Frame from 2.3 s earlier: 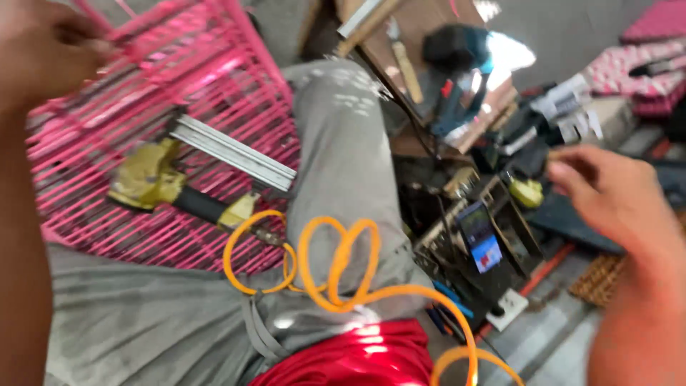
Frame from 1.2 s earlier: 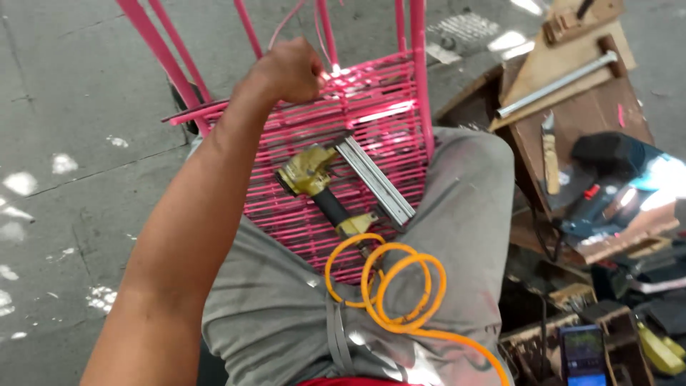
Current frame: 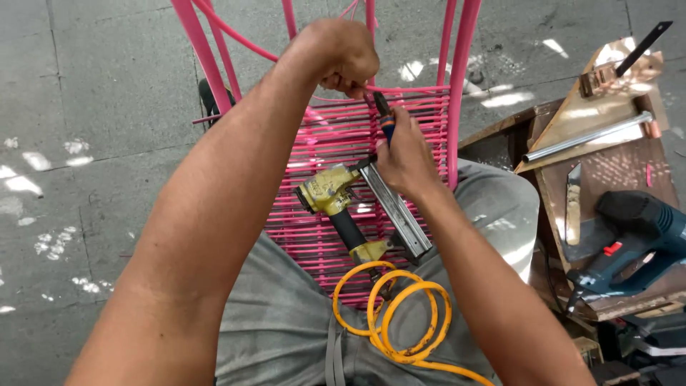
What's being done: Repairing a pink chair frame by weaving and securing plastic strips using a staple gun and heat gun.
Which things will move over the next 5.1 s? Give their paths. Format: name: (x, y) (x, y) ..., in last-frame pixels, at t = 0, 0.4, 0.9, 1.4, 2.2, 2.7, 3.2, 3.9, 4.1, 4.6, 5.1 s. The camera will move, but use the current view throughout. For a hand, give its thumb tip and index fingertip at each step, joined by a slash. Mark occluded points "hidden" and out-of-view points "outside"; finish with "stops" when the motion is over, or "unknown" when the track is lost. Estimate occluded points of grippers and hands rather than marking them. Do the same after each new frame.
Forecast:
blue and orange pliers: (386, 118) (385, 120) (387, 127) (390, 127) (389, 124) (388, 108) (427, 182) (401, 185) (407, 162) (387, 114) (401, 132)
pink plastic strip: (257, 49) (253, 58) (248, 60) (243, 57) (235, 56) (240, 49) (251, 62) stops
left hand: (352, 81)/(351, 93) (359, 82)/(353, 96) (366, 87)/(355, 99) (367, 85)/(354, 100) (365, 83)/(353, 97) (351, 89)/(345, 97) (356, 92)/(351, 103) (360, 91)/(351, 102) (350, 98)/(347, 103) (351, 94)/(346, 98) (351, 89)/(348, 96)
right hand: (382, 142)/(393, 110) (380, 140)/(393, 108) (378, 145)/(388, 112) (381, 140)/(390, 110) (380, 139)/(389, 108) (402, 133)/(398, 105) (409, 160)/(417, 152) (387, 185)/(376, 169) (389, 175)/(387, 158) (399, 133)/(403, 113) (374, 134)/(391, 146)

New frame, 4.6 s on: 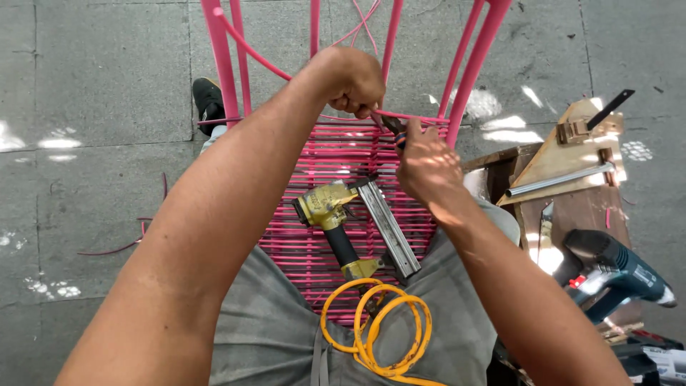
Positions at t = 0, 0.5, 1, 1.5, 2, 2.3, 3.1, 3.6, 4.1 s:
yellow pneumatic staple gun: (346, 222) (346, 222) (346, 222) (346, 222) (346, 222) (346, 222) (346, 222) (359, 207) (405, 172)
blue and orange pliers: (399, 133) (411, 151) (404, 135) (436, 186) (570, 204) (566, 202) (549, 215) stops
pink plastic strip: (274, 70) (275, 71) (281, 77) (279, 73) (251, 114) (244, 132) (266, 136) (269, 126) (272, 126)
coiled orange air hose: (381, 327) (381, 327) (381, 327) (381, 327) (381, 327) (381, 327) (381, 327) (363, 338) (361, 320)
left hand: (364, 109)/(360, 113) (365, 105)/(362, 112) (360, 112)/(367, 117) (363, 113)/(377, 112) (355, 122)/(355, 118) (358, 130)/(359, 122) (347, 122)/(356, 121) (352, 121)/(355, 119) (356, 122)/(353, 126)
right hand: (409, 152)/(414, 133) (385, 151)/(400, 163) (416, 147)/(425, 140) (441, 199)/(446, 179) (549, 206)/(591, 196) (548, 207)/(584, 198) (316, 271)/(340, 214) (341, 232)/(367, 203) (370, 187)/(376, 168)

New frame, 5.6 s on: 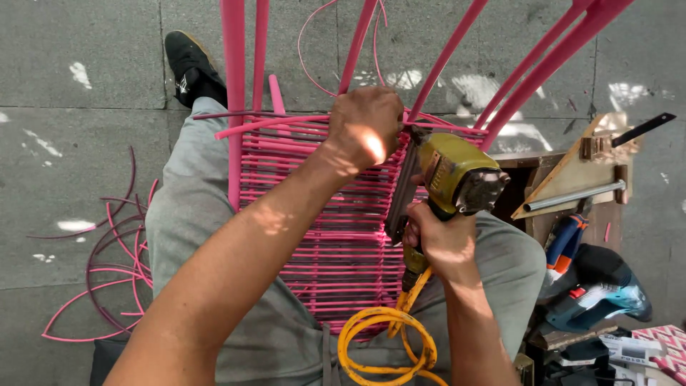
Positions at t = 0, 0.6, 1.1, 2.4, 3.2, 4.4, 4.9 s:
yellow pneumatic staple gun: (445, 182) (448, 184) (487, 228) (405, 262) stops
blue and orange pliers: (566, 238) (566, 238) (566, 238) (580, 217) (464, 224) (443, 151) (453, 211)
pink plastic strip: (289, 120) (294, 120) (295, 119) (280, 59) (322, 32) (340, 24) (341, 24)
coiled orange air hose: (389, 343) (392, 346) (426, 380) (426, 368) stops
left hand: (389, 122)/(387, 120) (397, 125)/(393, 119) (399, 120)/(395, 123) (400, 104)/(398, 105) (414, 97)/(407, 87) (416, 94)/(415, 83) (419, 94)/(416, 88)
right hand: (410, 206)/(414, 181) (412, 206)/(415, 181) (458, 236)/(447, 230) (554, 218)/(584, 214) (462, 219)/(438, 202) (421, 160)/(442, 132) (448, 188)/(433, 187)

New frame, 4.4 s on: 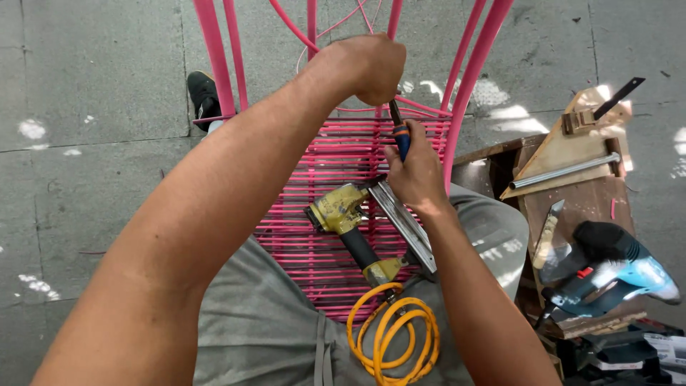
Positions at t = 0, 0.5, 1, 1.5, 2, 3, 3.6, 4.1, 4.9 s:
blue and orange pliers: (401, 134) (417, 188) (411, 165) (406, 134) (404, 131) (569, 203) (557, 204) (554, 212) (554, 212)
pink plastic strip: (303, 39) (303, 37) (319, 34) (309, 36) (314, 34) (264, 105) (259, 121) (255, 123) (236, 141)
left hand: (375, 89)/(375, 82) (376, 88)/(376, 86) (375, 88)/(380, 83) (376, 91)/(376, 80) (376, 95)/(374, 87) (362, 117)/(363, 119) (364, 122)/(362, 126) (358, 129)/(365, 127) (359, 109)/(356, 119)
right hand: (390, 149)/(405, 122) (414, 170)/(405, 175) (390, 170)/(391, 143) (396, 149)/(405, 114) (398, 142)/(407, 120) (550, 205)/(581, 200) (537, 204)/(572, 200) (417, 158)/(411, 149) (391, 154)/(393, 149)

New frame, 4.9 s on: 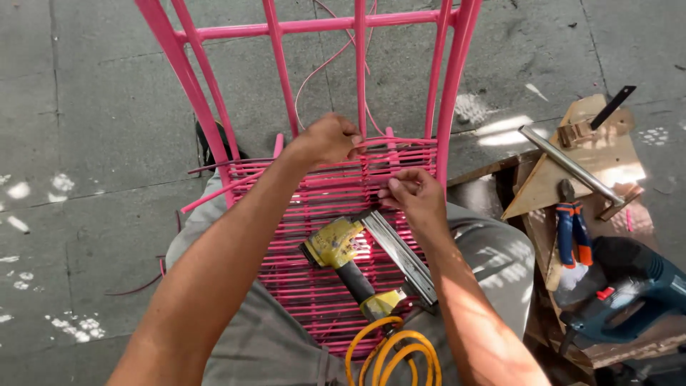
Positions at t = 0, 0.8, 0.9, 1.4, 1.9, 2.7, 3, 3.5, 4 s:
yellow pneumatic staple gun: (359, 257) (359, 257) (359, 257) (359, 257) (346, 244) (354, 246) (357, 246) (364, 241) (399, 180)
pink plastic strip: (247, 181) (265, 162) (266, 151) (271, 155) (264, 150) (273, 157) (271, 153) (278, 155) (289, 156)
coiled orange air hose: (397, 356) (397, 356) (397, 356) (397, 356) (397, 356) (397, 356) (397, 356) (387, 376) (361, 317)
right hand: (393, 180)/(396, 176) (383, 159)/(387, 152) (389, 163)/(393, 157) (383, 193)/(381, 191) (343, 275)/(347, 251) (353, 268)/(353, 253) (351, 282)/(364, 250) (365, 278)/(376, 236) (392, 206)/(397, 204)

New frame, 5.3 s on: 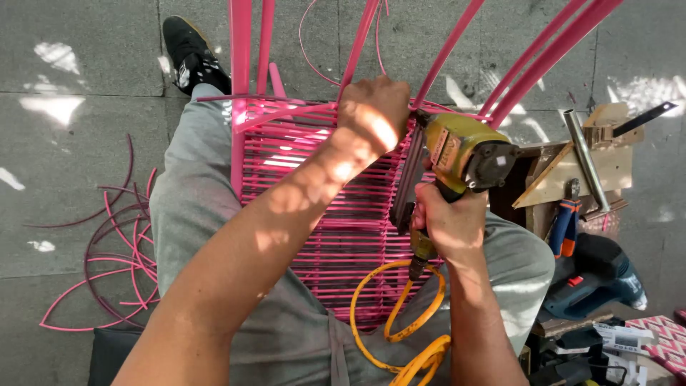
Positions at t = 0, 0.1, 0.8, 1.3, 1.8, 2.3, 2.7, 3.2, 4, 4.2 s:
yellow pneumatic staple gun: (450, 166) (451, 167) (441, 196) (433, 249) (409, 244) (414, 247) (415, 252) (413, 246) (428, 192) (417, 192)
pink plastic strip: (302, 110) (305, 109) (299, 106) (278, 123) (256, 120) (247, 101) (252, 104) (248, 96) (277, 96) (276, 94)
pink woven chair: (354, 172) (354, 172) (354, 172) (348, 186) (365, 178) (377, 175) (379, 172) (380, 173) (379, 178) (373, 175)
coiled orange air hose: (402, 324) (402, 322) (399, 360) outside (528, 334) (531, 333) (532, 333) (535, 343) (417, 340) (408, 335)
left hand: (395, 108)/(393, 109) (396, 107)/(395, 108) (397, 107)/(393, 109) (353, 97)/(346, 112) (353, 115)/(352, 121) (341, 113)/(334, 115) (338, 112)/(335, 108) (340, 102)/(338, 104) (348, 110)/(343, 113) (349, 111)/(341, 114)
right hand: (420, 185)/(424, 164) (420, 184)/(424, 164) (413, 218)/(415, 221) (437, 280)/(429, 240) (412, 281)/(407, 220) (408, 280)/(409, 235) (403, 283)/(408, 227) (399, 283)/(406, 227) (391, 206)/(399, 212) (385, 204)/(390, 194)

